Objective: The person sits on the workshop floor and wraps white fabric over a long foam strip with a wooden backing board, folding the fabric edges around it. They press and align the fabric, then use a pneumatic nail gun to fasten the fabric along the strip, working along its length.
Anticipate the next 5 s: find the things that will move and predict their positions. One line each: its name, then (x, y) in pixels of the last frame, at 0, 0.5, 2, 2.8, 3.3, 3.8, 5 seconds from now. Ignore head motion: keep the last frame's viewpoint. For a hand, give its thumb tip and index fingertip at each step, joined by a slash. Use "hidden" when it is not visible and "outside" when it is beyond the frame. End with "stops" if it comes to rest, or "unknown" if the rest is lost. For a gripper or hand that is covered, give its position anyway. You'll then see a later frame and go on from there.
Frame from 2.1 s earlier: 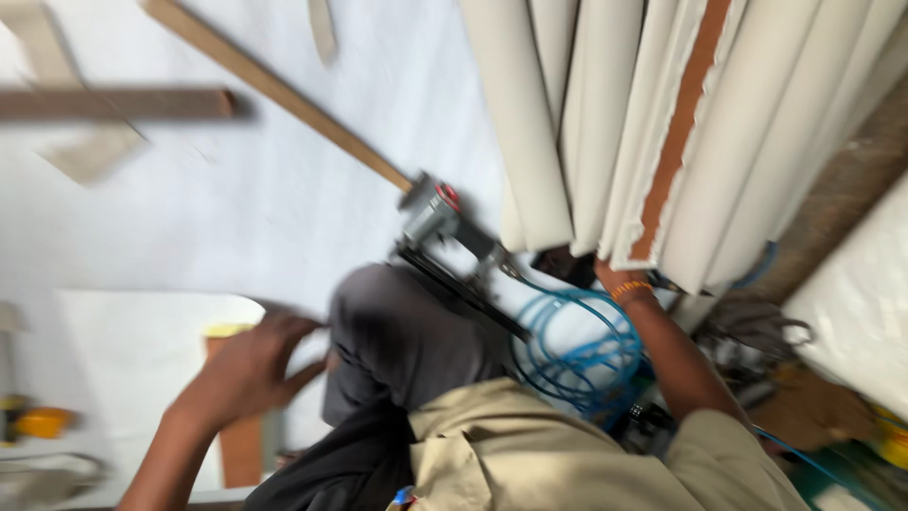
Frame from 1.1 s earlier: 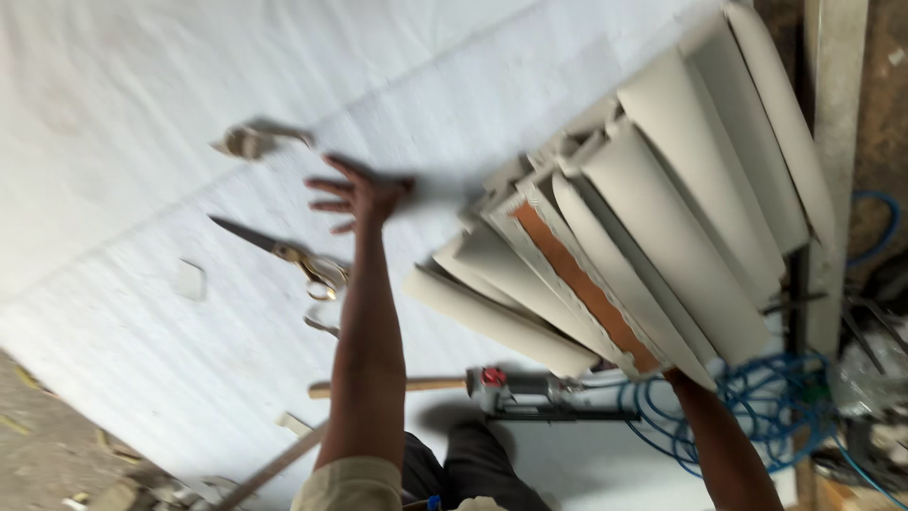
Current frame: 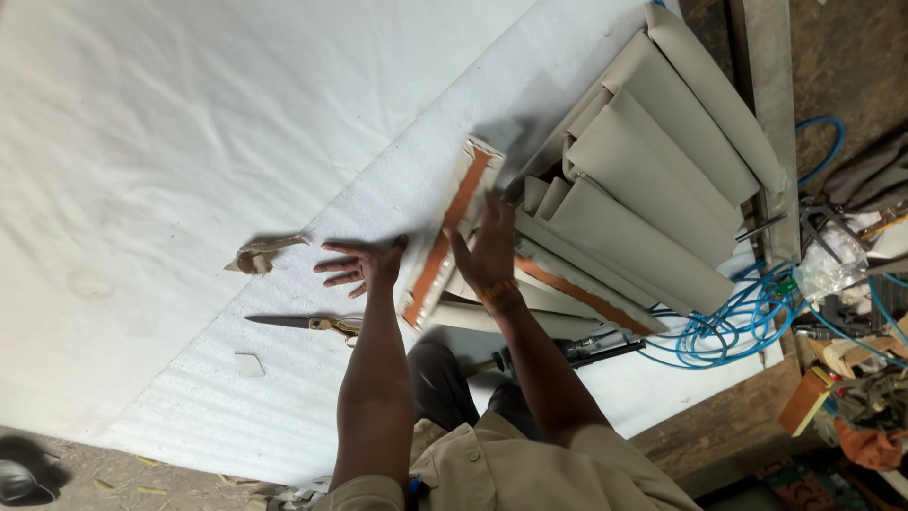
cream upholstered strip with brown backing: (450, 234) (486, 276) hidden hidden hidden hidden hidden
left hand: (407, 234)/(321, 247) (401, 233)/(317, 246) outside outside outside outside outside
right hand: (447, 229)/(488, 188) (468, 266)/(503, 196) (358, 40)/outside outside unknown

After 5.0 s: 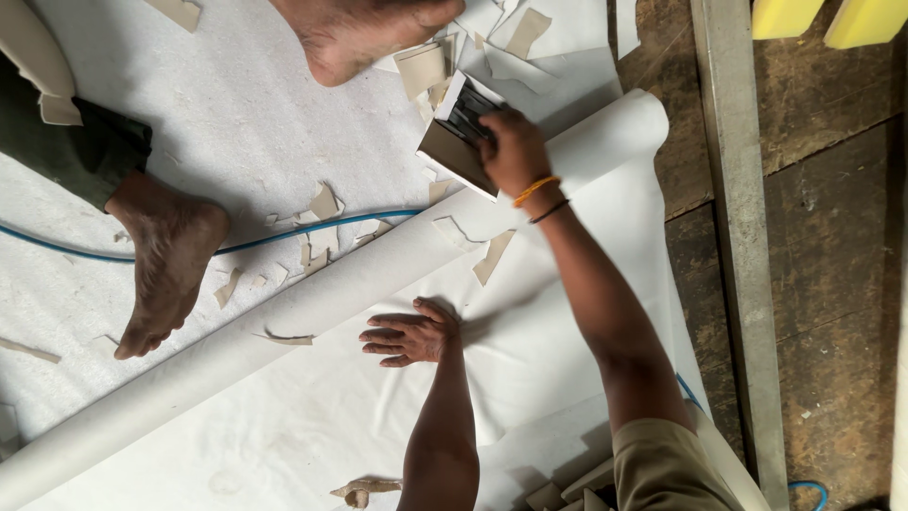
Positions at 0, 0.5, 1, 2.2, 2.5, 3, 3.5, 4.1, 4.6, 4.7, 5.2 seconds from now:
bunch of metal staple strips: hidden hidden hidden hidden hidden hidden (499, 108) (534, 123) hidden hidden hidden
right hand: (476, 130)/(477, 111) (469, 134)/(449, 106) (465, 99)/(460, 104) (466, 111)/(466, 115) (460, 111)/(463, 114) (473, 107)/(475, 110) (510, 92)/(515, 95) (530, 87)/(526, 83) (494, 124)/(488, 116) (485, 116)/(470, 102) (470, 103)/(466, 109)

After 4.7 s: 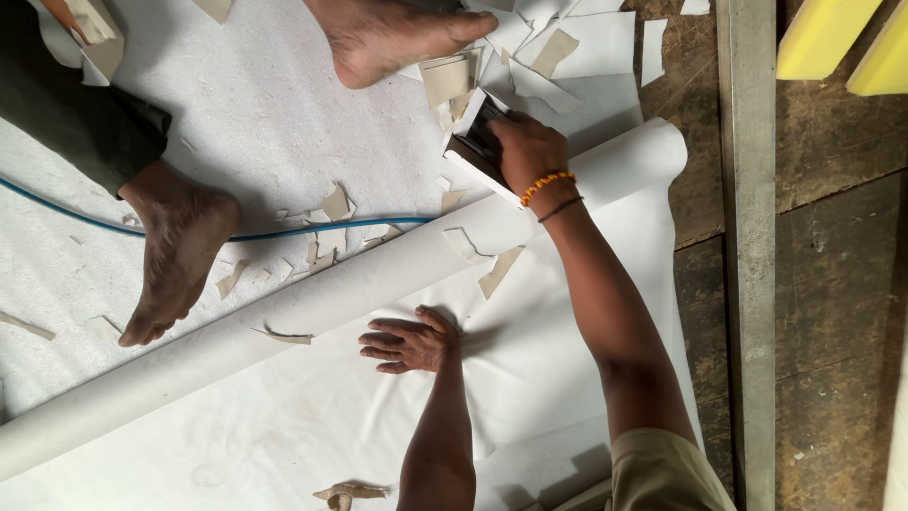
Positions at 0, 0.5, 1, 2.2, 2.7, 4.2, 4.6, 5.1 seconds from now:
bunch of metal staple strips: hidden hidden (555, 125) hidden (602, 149) hidden hidden (610, 119)
right hand: (505, 131)/(491, 116) (490, 117)/(485, 122) (569, 107)/(560, 116) (532, 129)/(524, 129) (602, 141)/(601, 138) (527, 143)/(521, 138) (529, 146)/(522, 141) (583, 123)/(591, 119)

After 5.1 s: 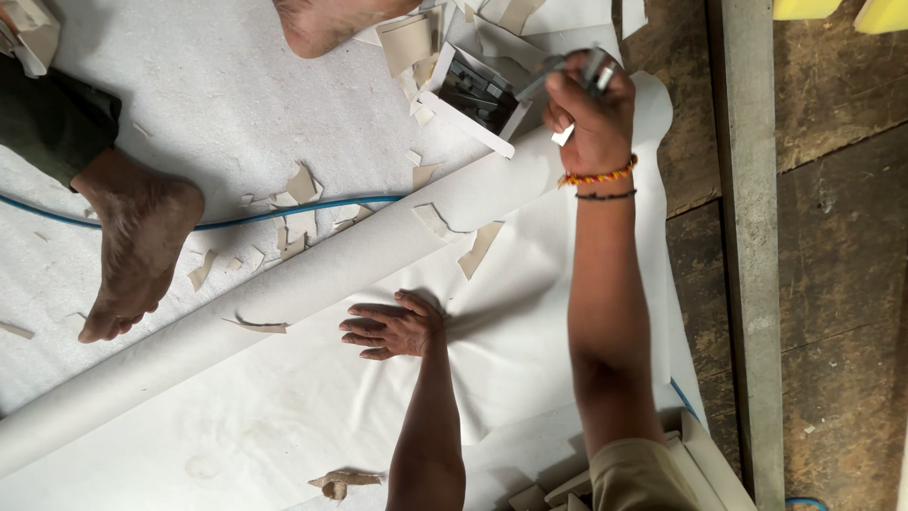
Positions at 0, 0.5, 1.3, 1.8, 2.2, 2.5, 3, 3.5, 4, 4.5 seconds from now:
bunch of metal staple strips: (585, 74) (517, 314) (383, 500) (384, 485) (397, 493) outside outside outside outside outside
left hand: (392, 290)/(345, 308) (381, 291)/(335, 308) (346, 289)/(307, 287) unknown
right hand: (556, 81)/(564, 75) (539, 294)/(515, 302) outside (372, 506)/outside outside outside outside outside unknown

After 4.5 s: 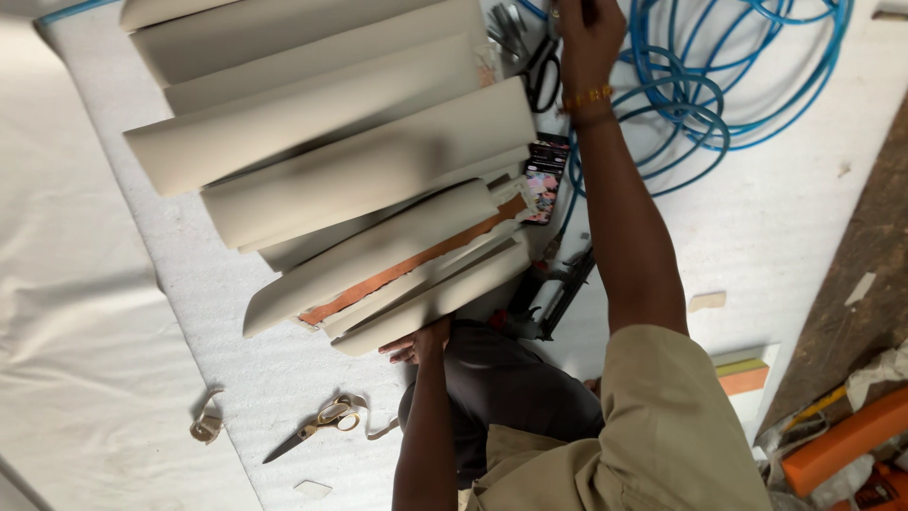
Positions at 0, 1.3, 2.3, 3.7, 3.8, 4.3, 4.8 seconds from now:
grey pneumatic nail gun: (548, 292) (548, 292) (548, 292) (525, 305) (527, 290) (548, 256) (546, 255)
single metal staple strip: hidden hidden hidden hidden hidden (554, 257) (543, 325)
left hand: (446, 300)/(388, 324) (421, 306)/(377, 343) outside (587, 296)/(571, 276) (566, 284)/(566, 255) (588, 238)/(586, 225) (587, 234)/(592, 221)

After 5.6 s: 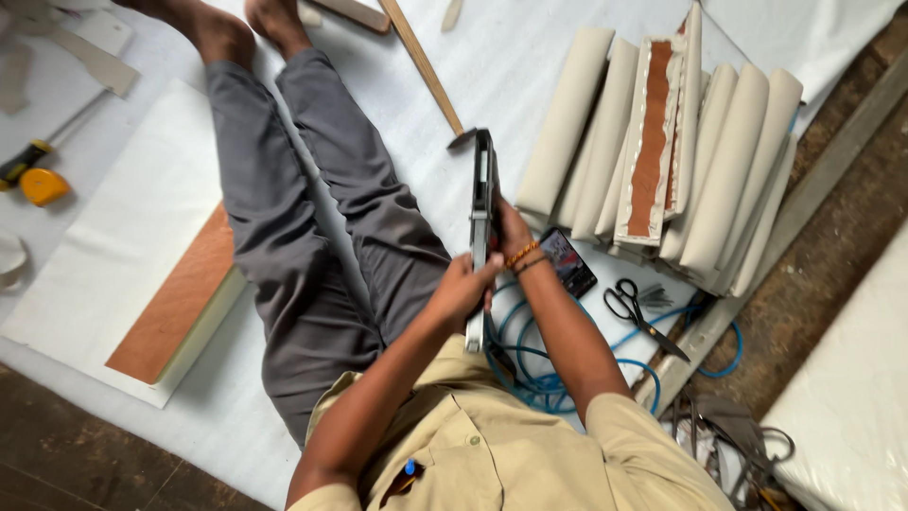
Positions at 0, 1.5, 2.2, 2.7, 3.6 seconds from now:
grey pneumatic nail gun: (482, 220) (647, 288) (422, 135) (352, 87) (376, 103)
blue air hose: (532, 362) (570, 455) (564, 319) (561, 234) (507, 190)
foam strip with wooden backing board: (179, 298) (179, 298) (179, 298) (216, 264) (218, 276)
left hand: (501, 259)/(494, 274) (436, 385)/(440, 352) (223, 360)/(200, 318) (246, 192)/(216, 189) (289, 185)/(252, 163)
right hand: (492, 184)/(474, 192) (677, 337)/(739, 304) unknown

